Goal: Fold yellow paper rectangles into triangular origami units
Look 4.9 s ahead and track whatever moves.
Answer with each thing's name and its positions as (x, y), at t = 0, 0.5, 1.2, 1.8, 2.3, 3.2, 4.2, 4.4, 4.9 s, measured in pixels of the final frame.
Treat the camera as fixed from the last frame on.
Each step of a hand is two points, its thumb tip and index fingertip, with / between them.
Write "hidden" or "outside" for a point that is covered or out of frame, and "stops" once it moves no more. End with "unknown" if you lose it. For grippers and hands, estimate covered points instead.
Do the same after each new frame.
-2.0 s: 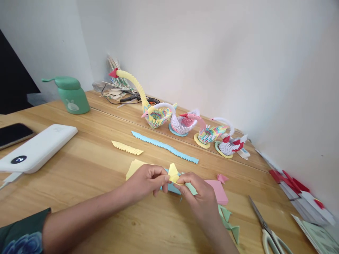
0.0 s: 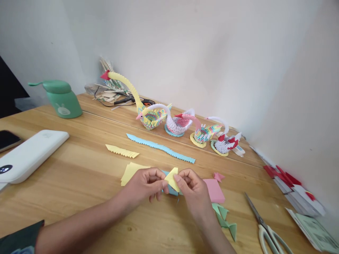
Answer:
yellow folded paper piece: (173, 179) (170, 179) (171, 180) (172, 181) (175, 190) (164, 180) (165, 179) (167, 177) (165, 170)
left hand: (170, 181)/(165, 185) (170, 181)/(166, 188) (171, 179)/(166, 184) (171, 178)/(167, 186) (171, 185)/(169, 195) (168, 171)/(166, 188) (169, 171)/(163, 184) (165, 168)/(166, 181) (167, 170)/(161, 184)
right hand: (175, 174)/(178, 182) (173, 175)/(176, 180) (174, 176)/(177, 183) (173, 177)/(179, 184) (179, 173)/(182, 180) (178, 182)/(170, 184) (176, 176)/(175, 184) (179, 174)/(178, 183) (178, 176)/(176, 170)

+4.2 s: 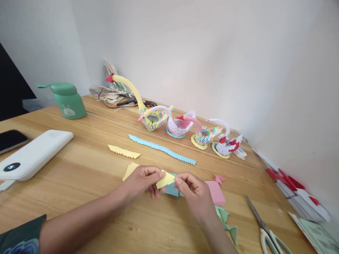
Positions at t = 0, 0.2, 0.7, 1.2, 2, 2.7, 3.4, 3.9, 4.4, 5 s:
yellow folded paper piece: (166, 180) (168, 178) (165, 170) (169, 176) (171, 173) (171, 174) (170, 173) (170, 173) (167, 173) (172, 181)
left hand: (169, 172)/(163, 185) (166, 168)/(166, 182) (167, 171)/(162, 184) (169, 176)/(164, 187) (167, 179)/(165, 192) (167, 180)/(164, 191) (167, 178)/(164, 190) (169, 180)/(165, 187) (167, 176)/(160, 186) (171, 185)/(165, 193)
right hand: (176, 177)/(175, 185) (179, 175)/(178, 183) (178, 177)/(176, 171) (180, 183)/(173, 186) (176, 180)/(178, 184) (174, 177)/(178, 183) (173, 177)/(177, 184) (172, 177)/(176, 183) (175, 177)/(175, 167) (174, 176)/(175, 182)

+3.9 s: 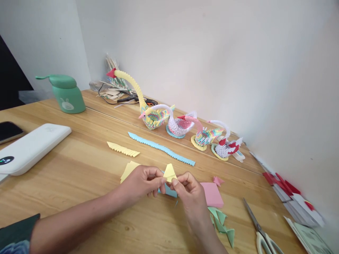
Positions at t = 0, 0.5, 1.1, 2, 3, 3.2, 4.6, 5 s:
yellow folded paper piece: (169, 173) (167, 173) (172, 181) (173, 192) (165, 180) (164, 180) (170, 175) (168, 189)
left hand: (168, 180)/(164, 187) (167, 176)/(160, 186) (170, 186)/(164, 194) (169, 187)/(163, 201) (169, 174)/(161, 183) (168, 174)/(160, 183) (169, 175)/(165, 178) (170, 181)/(160, 189)
right hand: (172, 177)/(175, 184) (175, 177)/(174, 167) (174, 177)/(175, 182) (172, 179)/(173, 187) (180, 175)/(174, 173) (177, 175)/(172, 180) (172, 180)/(167, 186) (174, 186)/(170, 174)

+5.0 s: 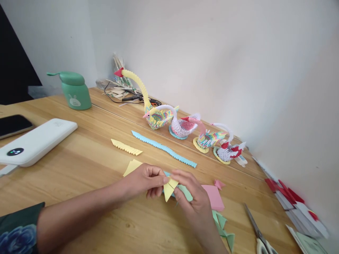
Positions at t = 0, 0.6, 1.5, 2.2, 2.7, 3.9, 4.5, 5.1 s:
yellow folded paper piece: (169, 188) (170, 189) (167, 182) (170, 178) (172, 182) (173, 188) (174, 186) (169, 188)
left hand: (172, 181)/(162, 189) (172, 185)/(166, 191) (169, 174)/(165, 184) (170, 172)/(166, 182) (170, 181)/(166, 191) (173, 187)/(168, 190) (171, 186)/(163, 194) (170, 191)/(154, 195)
right hand: (176, 187)/(173, 174) (176, 182)/(173, 188) (175, 188)/(165, 183) (179, 184)/(173, 183) (177, 181)/(174, 186) (179, 183)/(178, 190) (180, 183)/(178, 186) (176, 181)/(175, 187)

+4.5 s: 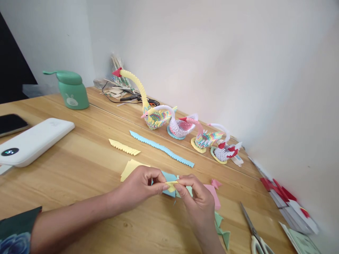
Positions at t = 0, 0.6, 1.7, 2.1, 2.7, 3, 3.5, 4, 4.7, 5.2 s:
yellow folded paper piece: (172, 185) (167, 187) (168, 185) (165, 186) (167, 186) (171, 185) (169, 190) (169, 178) (167, 176) (165, 172)
left hand: (169, 185)/(160, 193) (167, 190)/(151, 195) (168, 188)/(157, 195) (161, 190)/(148, 193) (162, 189)/(151, 198) (161, 173)/(154, 186) (170, 187)/(165, 188) (167, 178)/(162, 178) (167, 172)/(166, 177) (166, 174)/(163, 188)
right hand: (177, 183)/(175, 186) (174, 181)/(172, 186) (173, 180)/(171, 187) (172, 179)/(167, 187) (176, 179)/(171, 186) (179, 180)/(174, 186) (177, 184)/(171, 183) (177, 185)/(173, 171) (178, 183)/(169, 187) (175, 182)/(167, 181)

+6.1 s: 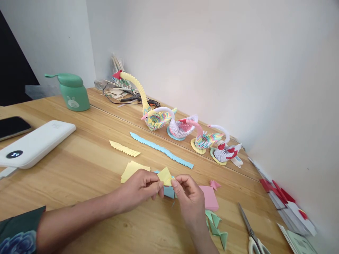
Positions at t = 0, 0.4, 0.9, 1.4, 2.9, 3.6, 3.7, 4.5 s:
yellow folded paper piece: (165, 177) (165, 178) (165, 174) (167, 176) (166, 189) stops
left hand: (163, 184)/(163, 199) (164, 185)/(163, 199) (165, 180)/(161, 195) (163, 183)/(162, 199) (166, 182)/(162, 190) (167, 177)/(162, 186) (167, 177)/(162, 187) (164, 181)/(160, 190)
right hand: (173, 179)/(173, 184) (173, 180)/(173, 179) (174, 182)/(175, 184) (174, 179)/(176, 186) (171, 181)/(170, 184) (177, 186)/(167, 186) (177, 185)/(167, 185) (171, 181)/(169, 188)

